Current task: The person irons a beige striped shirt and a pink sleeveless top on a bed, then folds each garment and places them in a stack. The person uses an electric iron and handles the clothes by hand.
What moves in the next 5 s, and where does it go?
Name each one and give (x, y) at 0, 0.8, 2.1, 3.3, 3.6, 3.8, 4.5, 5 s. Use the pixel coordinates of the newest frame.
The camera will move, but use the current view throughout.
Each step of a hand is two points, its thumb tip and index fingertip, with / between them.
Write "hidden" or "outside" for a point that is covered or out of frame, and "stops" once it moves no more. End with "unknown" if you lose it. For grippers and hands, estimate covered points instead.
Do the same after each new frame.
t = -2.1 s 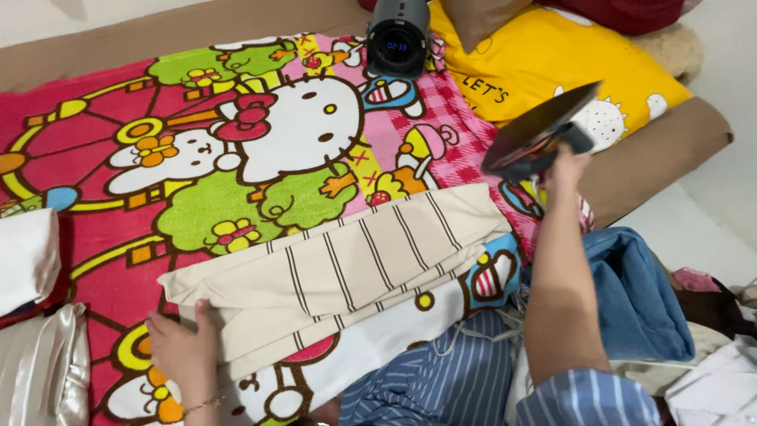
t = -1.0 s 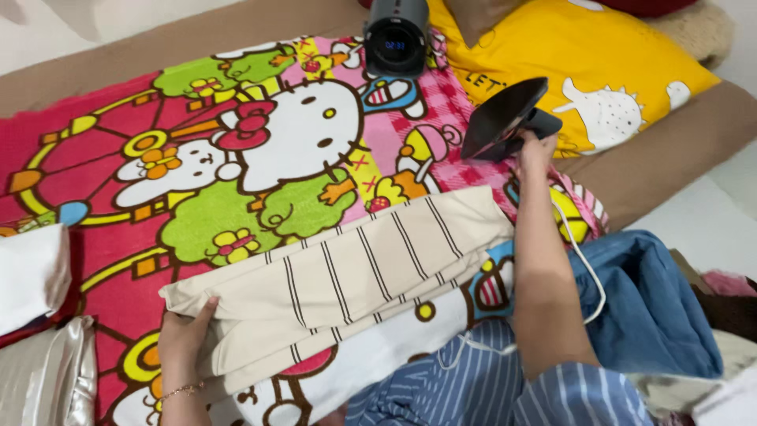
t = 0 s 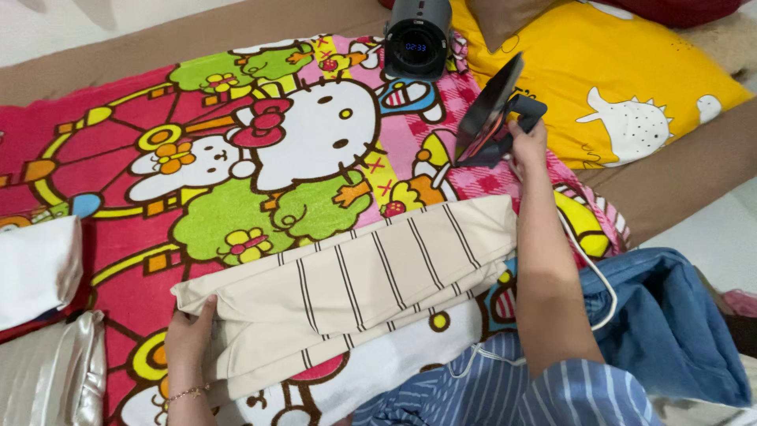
dark electric iron: (497, 118) (474, 112) (442, 116) stops
beige striped shirt: (349, 286) (348, 285) (335, 279) (295, 258) (304, 305) (292, 293) (282, 258) (276, 282)
left hand: (215, 298)/(196, 312) (208, 296)/(198, 311) (171, 293)/(163, 305) (305, 340)/(323, 312) (280, 405)/(304, 377) (285, 410)/(302, 380) (257, 308)/(267, 314) (282, 339)/(272, 309)
right hand: (510, 123)/(519, 116) (480, 130)/(499, 117) (454, 234)/(460, 206) (376, 303)/(385, 264) (386, 389)/(377, 349) (386, 342)/(358, 336) (333, 276)/(348, 277) (298, 327)/(282, 303)

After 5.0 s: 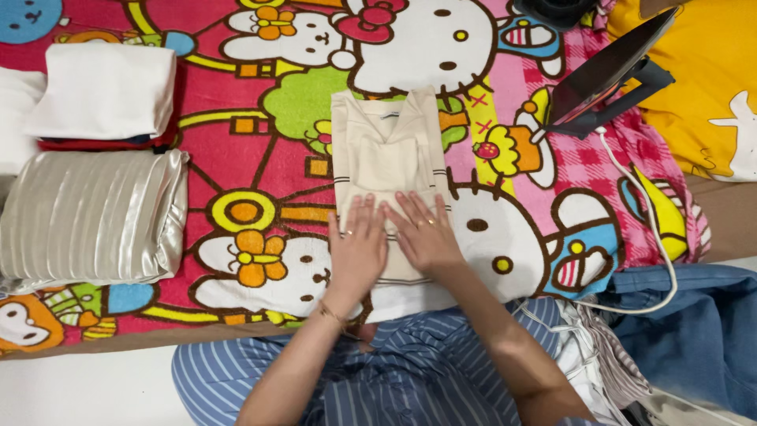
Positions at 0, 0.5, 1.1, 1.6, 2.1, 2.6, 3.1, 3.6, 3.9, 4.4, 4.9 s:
dark electric iron: (610, 80) (610, 80) (610, 80) (610, 80) (602, 82) (388, 118) (362, 137) (356, 133) (386, 147) (402, 141) (423, 140)
beige striped shirt: (390, 183) (396, 192) (391, 132) (393, 136) (386, 141) (372, 145) stops
left hand: (383, 236)/(384, 206) (338, 235)/(366, 201) (344, 131)/(339, 146) (386, 138)/(375, 117) (344, 138)/(316, 137) (256, 156)/(264, 151) (270, 145)/(284, 136) (302, 135)/(314, 131) (341, 134)/(337, 130) (349, 142)/(339, 131) (355, 146)/(325, 125)
right hand: (400, 231)/(395, 203) (462, 229)/(419, 199) (435, 120)/(445, 132) (426, 120)/(439, 108) (618, 92)/(641, 74) (395, 126)/(416, 95) (359, 130)/(387, 108) (354, 126)/(385, 107) (386, 124)/(422, 123) (404, 113)/(438, 111) (423, 115)/(458, 117)

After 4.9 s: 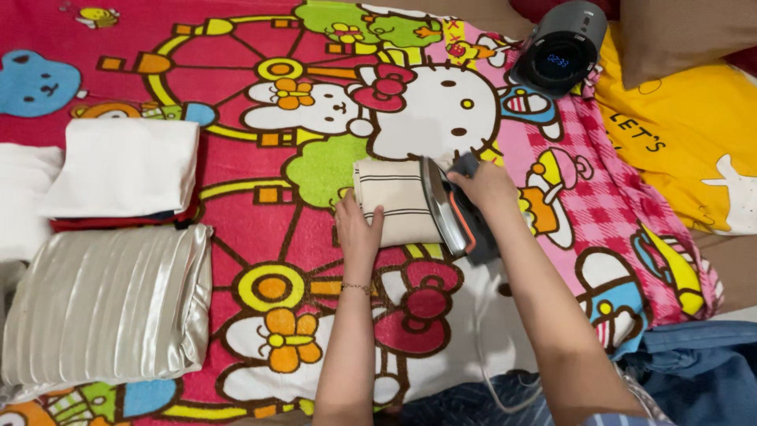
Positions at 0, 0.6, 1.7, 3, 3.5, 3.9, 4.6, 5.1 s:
dark electric iron: (455, 207) (533, 178) (554, 143) hidden hidden hidden hidden (528, 155)
beige striped shirt: (400, 201) (419, 206) (423, 199) (218, 262) outside outside outside hidden
left hand: (381, 209)/(351, 189) (376, 227)/(343, 224) (414, 210)/(393, 206) (154, 314)/(144, 280) outside outside outside (451, 341)/(456, 326)
right hand: (447, 178)/(479, 178) (538, 160)/(542, 152) (555, 148)/(574, 140) (269, 300)/(293, 213) outside outside (113, 393)/(91, 344) (524, 384)/(536, 371)

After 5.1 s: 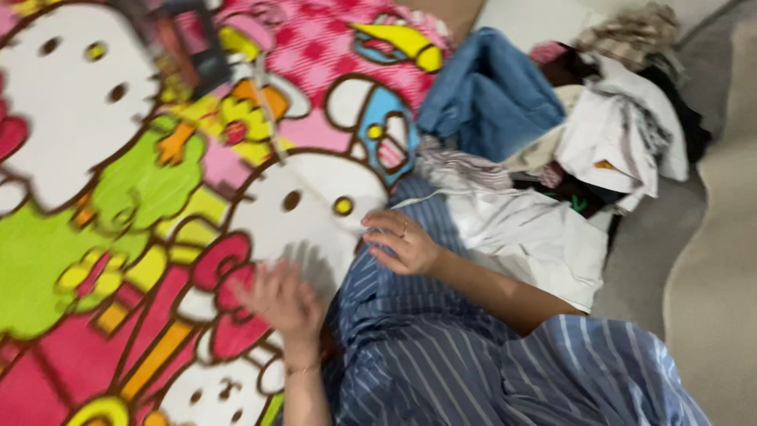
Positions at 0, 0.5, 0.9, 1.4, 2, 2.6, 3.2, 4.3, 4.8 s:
pink lace-trimmed top: hidden (606, 137) (606, 137) (606, 137) (606, 137) (554, 157) (482, 245) outside (90, 405)
plain khaki garment: (549, 130) (549, 130) (549, 130) (590, 120) (531, 230) outside stops
left hand: (295, 282)/(286, 269) (378, 199)/(376, 190) (376, 199)/(375, 189) (376, 202)/(377, 191) (449, 271)/(448, 243) (469, 253)/(478, 236) (375, 289)/(386, 269) outside outside
right hand: (374, 249)/(368, 235) (514, 165)/(520, 153) (560, 174)/(572, 139) (648, 125)/(645, 125) (440, 278)/(427, 270) (569, 161)/(571, 163) (426, 364)/(426, 360) unknown

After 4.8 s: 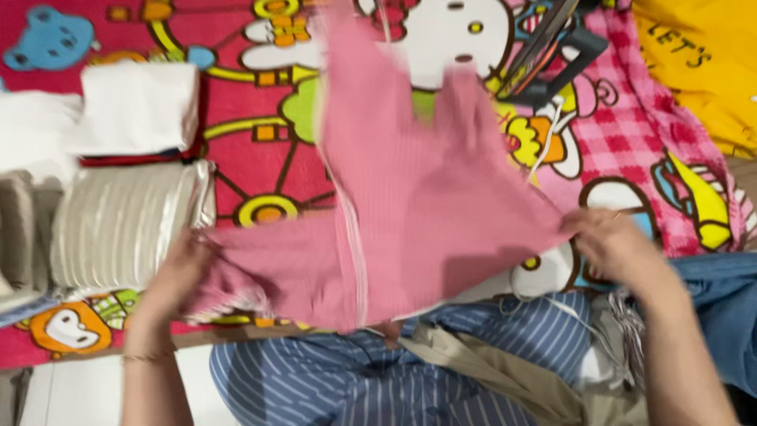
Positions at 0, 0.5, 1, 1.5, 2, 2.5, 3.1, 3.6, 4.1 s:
pink lace-trimmed top: (408, 213) (405, 232) (389, 244) (354, 129) (448, 107) (377, 233) (396, 211) (401, 190) (393, 193)
left hand: (207, 239)/(211, 234) (381, 293)/(371, 264) (358, 302)/(356, 287) (138, 28)/(177, 48) (226, 165)/(191, 137) (249, 334)/(238, 322) (240, 187)/(237, 184) (353, 302)/(354, 285) (276, 234)/(255, 220)
right hand: (586, 227)/(577, 221) (404, 194)/(410, 165) (427, 255)/(437, 222) outside (545, 197)/(556, 191) (507, 389)/(503, 359) (540, 137)/(543, 130) (446, 184)/(452, 162) (451, 173)/(464, 164)

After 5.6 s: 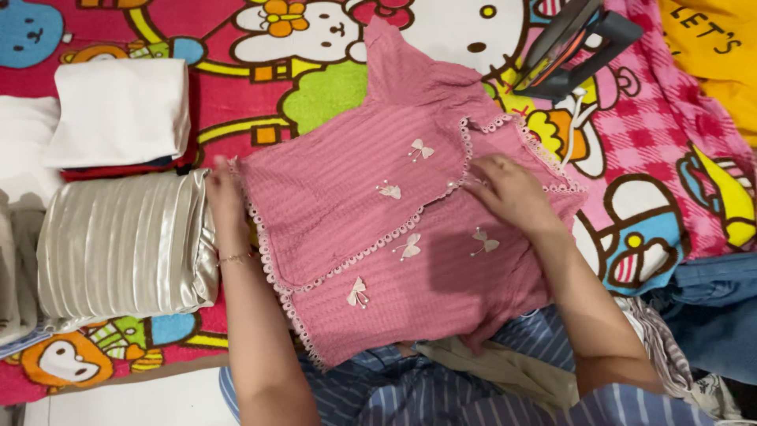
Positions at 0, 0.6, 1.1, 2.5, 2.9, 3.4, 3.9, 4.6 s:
pink lace-trimmed top: (408, 219) (422, 207) (415, 206) (540, 258) (561, 313) (432, 140) (339, 25) (384, 183)
left hand: (222, 162)/(229, 172) (290, 231)/(276, 215) (268, 210)/(238, 197) (479, 354)/(480, 336) (456, 272)/(456, 234) (171, 15)/outside (151, 94)/(123, 44) (313, 282)/(298, 256)
right hand: (465, 188)/(470, 171) (482, 185)/(488, 180) (487, 174)/(504, 173) (477, 308)/(484, 266) (543, 397)/(513, 337) unknown

